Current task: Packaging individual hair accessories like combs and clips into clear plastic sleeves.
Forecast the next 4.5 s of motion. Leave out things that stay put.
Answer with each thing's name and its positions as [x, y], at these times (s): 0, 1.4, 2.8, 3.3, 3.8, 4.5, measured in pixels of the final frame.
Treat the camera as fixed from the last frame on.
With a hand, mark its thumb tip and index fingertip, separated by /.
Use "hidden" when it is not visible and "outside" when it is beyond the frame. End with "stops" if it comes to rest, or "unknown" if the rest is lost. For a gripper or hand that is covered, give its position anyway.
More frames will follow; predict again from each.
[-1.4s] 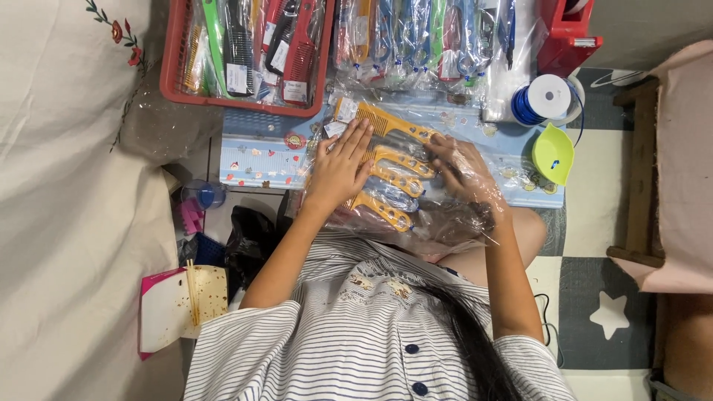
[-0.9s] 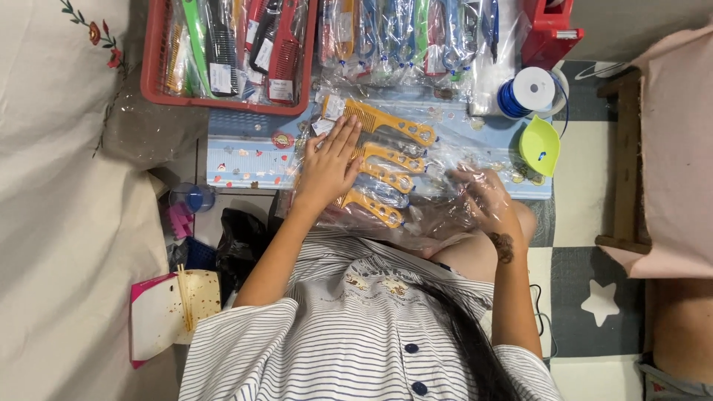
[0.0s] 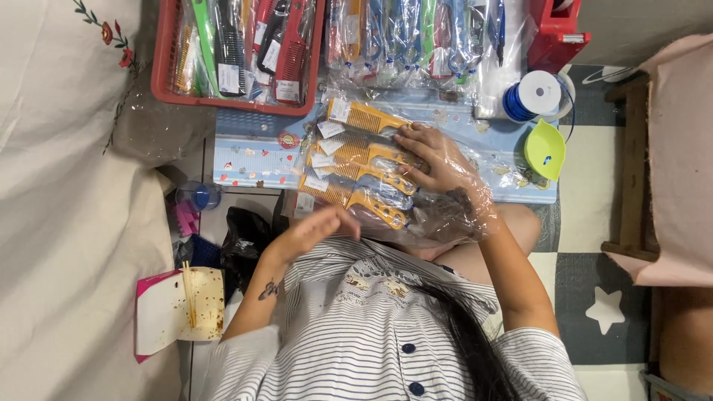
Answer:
clear plastic bag of combs: [388, 175] [404, 186] [402, 183] [400, 192] [409, 205] [405, 210]
left hand: [340, 225]/[355, 229] [346, 203]/[352, 197] [351, 227]/[355, 212] [344, 236]/[350, 223] [358, 242]/[369, 233] [369, 266]/[379, 255]
right hand: [397, 172]/[395, 141] [441, 177]/[446, 151] [432, 192]/[438, 168] [427, 194]/[436, 167] [437, 182]/[443, 156] [449, 190]/[448, 162]

